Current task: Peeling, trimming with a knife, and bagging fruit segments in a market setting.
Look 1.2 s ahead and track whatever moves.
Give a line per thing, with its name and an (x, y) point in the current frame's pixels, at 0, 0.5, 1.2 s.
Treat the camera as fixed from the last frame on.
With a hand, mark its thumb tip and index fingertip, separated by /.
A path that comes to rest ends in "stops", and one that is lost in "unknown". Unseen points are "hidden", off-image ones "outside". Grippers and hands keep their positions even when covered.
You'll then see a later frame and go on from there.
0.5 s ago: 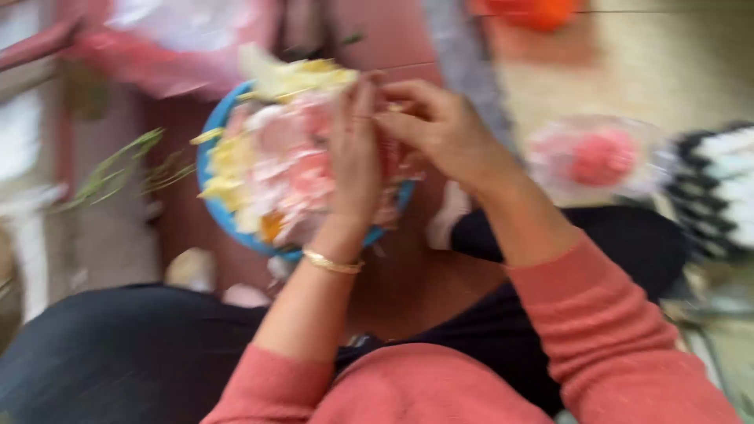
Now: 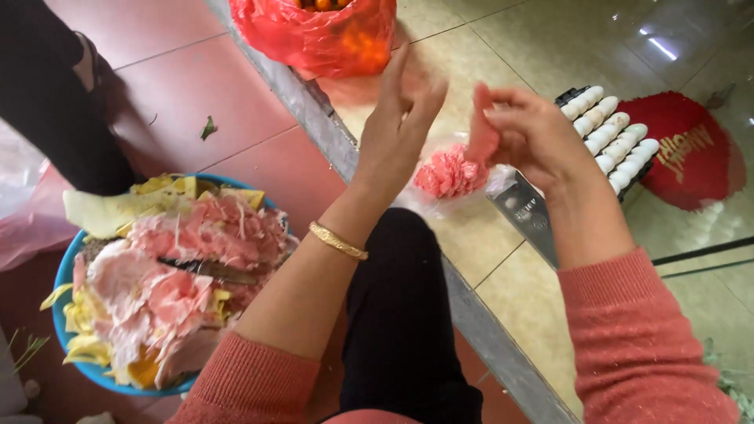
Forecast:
peeled pink pomelo segment: (481, 130) (464, 168) (478, 154)
left hand: (440, 83)/(406, 43) (418, 161)/(405, 128) (446, 159)/(411, 127)
right hand: (486, 121)/(475, 100) (460, 158)/(457, 151) (487, 170)/(521, 159)

